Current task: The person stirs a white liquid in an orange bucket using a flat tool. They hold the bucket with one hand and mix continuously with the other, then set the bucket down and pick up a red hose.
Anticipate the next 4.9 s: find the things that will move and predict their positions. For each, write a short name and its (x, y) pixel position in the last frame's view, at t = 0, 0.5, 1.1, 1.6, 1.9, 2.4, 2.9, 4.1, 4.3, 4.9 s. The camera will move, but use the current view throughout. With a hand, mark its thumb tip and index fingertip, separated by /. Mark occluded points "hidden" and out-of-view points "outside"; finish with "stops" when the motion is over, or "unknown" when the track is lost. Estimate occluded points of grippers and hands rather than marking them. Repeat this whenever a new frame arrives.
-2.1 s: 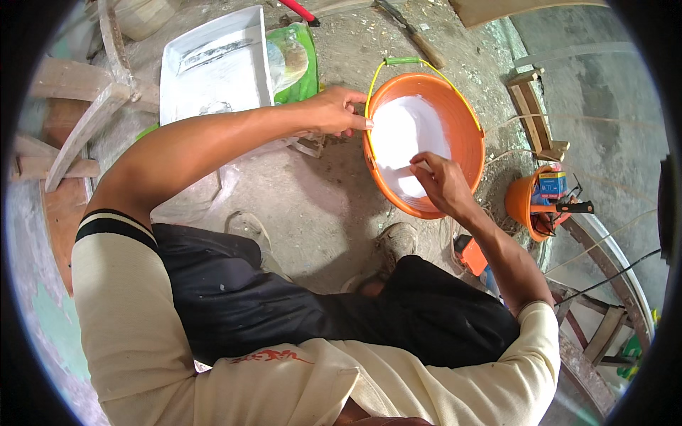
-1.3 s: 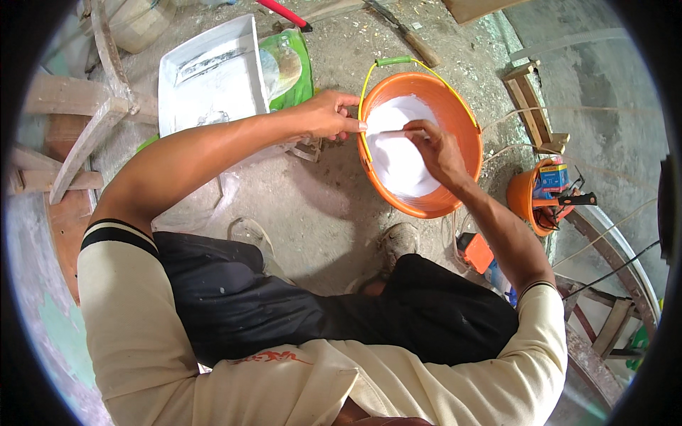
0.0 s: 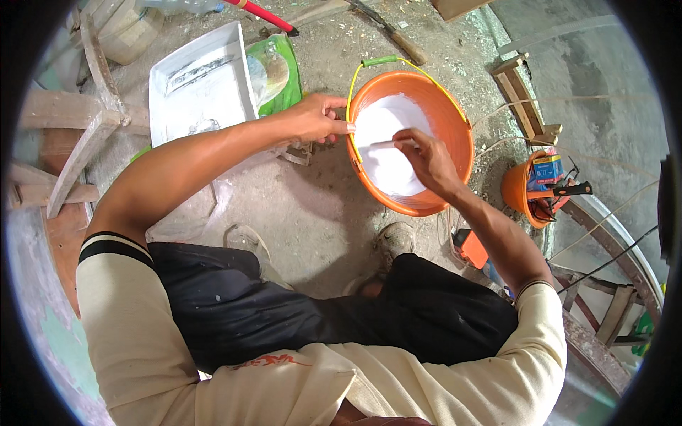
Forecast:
flat stirring stick: (388, 145) (393, 169) (398, 158) (405, 118) (397, 172) (409, 128) (396, 125) (395, 174) (397, 129) (394, 153)
right hand: (399, 146)/(398, 139) (403, 170)/(400, 163) (407, 166)/(404, 157) (414, 127)/(412, 119) (405, 177)/(402, 169) (418, 142)/(413, 133) (410, 135)/(407, 127) (409, 173)/(407, 166) (410, 137)/(407, 130) (407, 151)/(406, 145)

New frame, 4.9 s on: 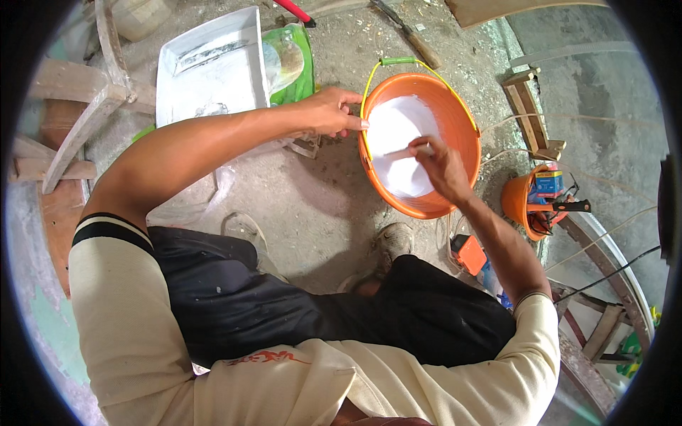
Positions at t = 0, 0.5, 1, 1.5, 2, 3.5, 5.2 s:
flat stirring stick: (403, 153) (415, 172) (428, 129) (406, 132) (399, 172) (411, 123) (398, 166)
right hand: (416, 153)/(415, 147) (425, 177)/(422, 169) (438, 142)/(436, 133) (421, 142)/(419, 134) (413, 173)/(410, 165) (427, 133)/(424, 123) (411, 166)/(408, 160)

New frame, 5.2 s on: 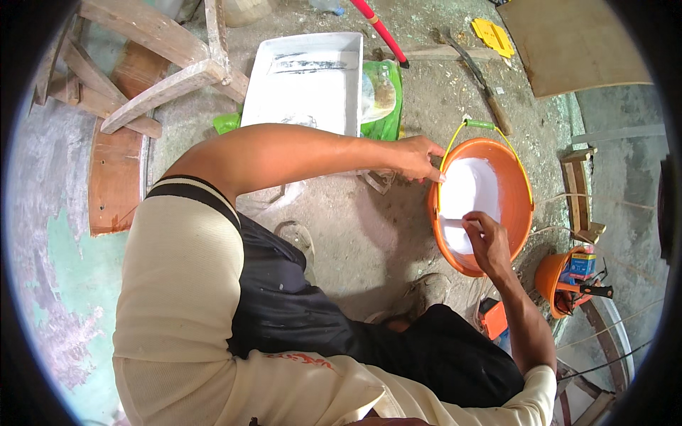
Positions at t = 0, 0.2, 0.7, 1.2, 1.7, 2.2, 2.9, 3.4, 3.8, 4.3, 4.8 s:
flat stirring stick: (456, 222) (486, 185) (461, 191) (453, 218) (467, 225) (486, 211) (479, 226) (490, 202) (466, 184) (451, 212) (461, 230)
right hand: (467, 224)/(466, 218) (491, 195)/(490, 187) (475, 200)/(475, 193) (467, 220)/(467, 214) (475, 225)/(474, 220) (488, 217)/(489, 211) (483, 228)/(484, 220) (492, 210)/(492, 203) (474, 197)/(474, 190) (464, 216)/(463, 210) (468, 232)/(467, 228)

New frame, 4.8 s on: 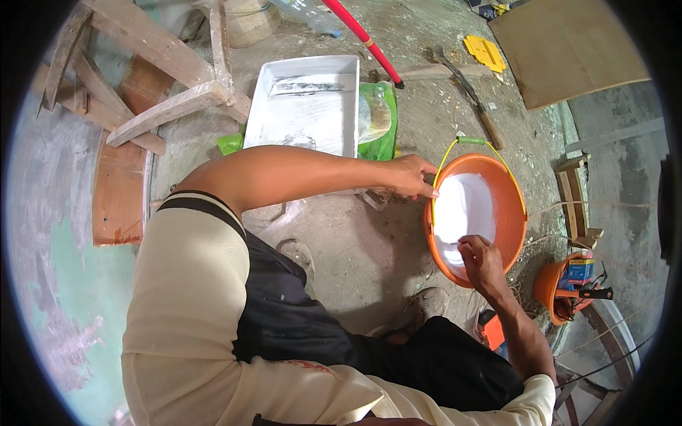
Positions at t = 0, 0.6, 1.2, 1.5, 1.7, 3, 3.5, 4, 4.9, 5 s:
flat stirring stick: (457, 244) (457, 241) (458, 242) (474, 195) (476, 233) (459, 239) (479, 233) (488, 219) (455, 218) (473, 194)
right hand: (464, 245)/(463, 241) (467, 240)/(466, 236) (468, 242)/(468, 236) (480, 206)/(479, 198) (483, 235)/(482, 230) (470, 237)/(471, 231) (483, 234)/(484, 226) (490, 224)/(490, 218) (465, 220)/(466, 215) (478, 204)/(479, 196)

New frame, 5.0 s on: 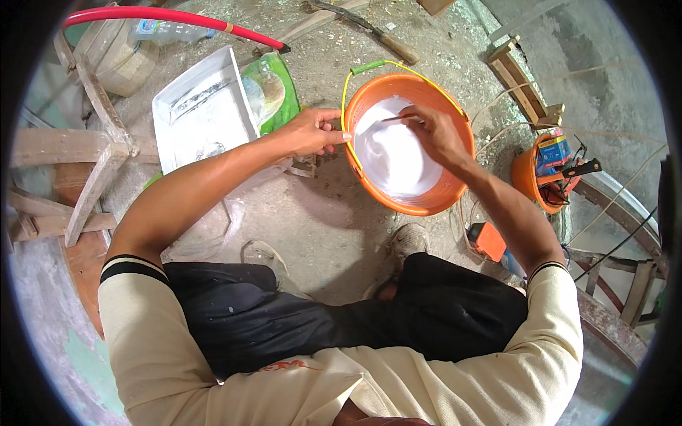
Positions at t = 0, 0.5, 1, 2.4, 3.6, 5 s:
orange bucket with yellow handle: (409, 144) (409, 143) (410, 144) (408, 143) (407, 142) (434, 166)
flat stirring stick: (397, 118) (383, 140) (392, 163) (396, 119) (447, 134) (453, 169)
left hand: (352, 138)/(351, 121) (351, 138)/(351, 121) (352, 138)/(352, 123) (352, 138)/(350, 121) (351, 109)/(350, 101) (399, 129)/(397, 112)
right hand: (407, 125)/(405, 118) (395, 140)/(394, 134) (403, 160)/(401, 153) (405, 126)/(403, 119) (475, 126)/(471, 123) (460, 176)/(459, 169)

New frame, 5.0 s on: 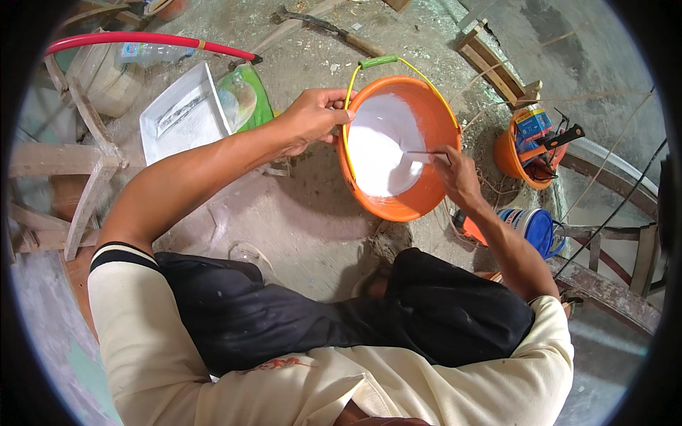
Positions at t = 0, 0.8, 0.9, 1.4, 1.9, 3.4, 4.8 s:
orange bucket with yellow handle: (400, 148) (396, 144) (396, 144) (397, 144) (396, 142) (389, 141) (374, 133)
flat stirring stick: (426, 153) (447, 105) (444, 105) (417, 144) (399, 113) (456, 94) (409, 164)
left hand: (358, 116)/(358, 102) (352, 114)/(352, 100) (350, 114)/(351, 100) (353, 114)/(354, 101) (352, 114)/(353, 101) (341, 112)/(342, 98) (316, 108)/(319, 101)
right hand: (433, 158)/(433, 153) (482, 105)/(479, 96) (476, 105)/(473, 96) (422, 151)/(420, 141) (407, 124)/(404, 115) (500, 96)/(495, 87) (434, 174)/(430, 164)

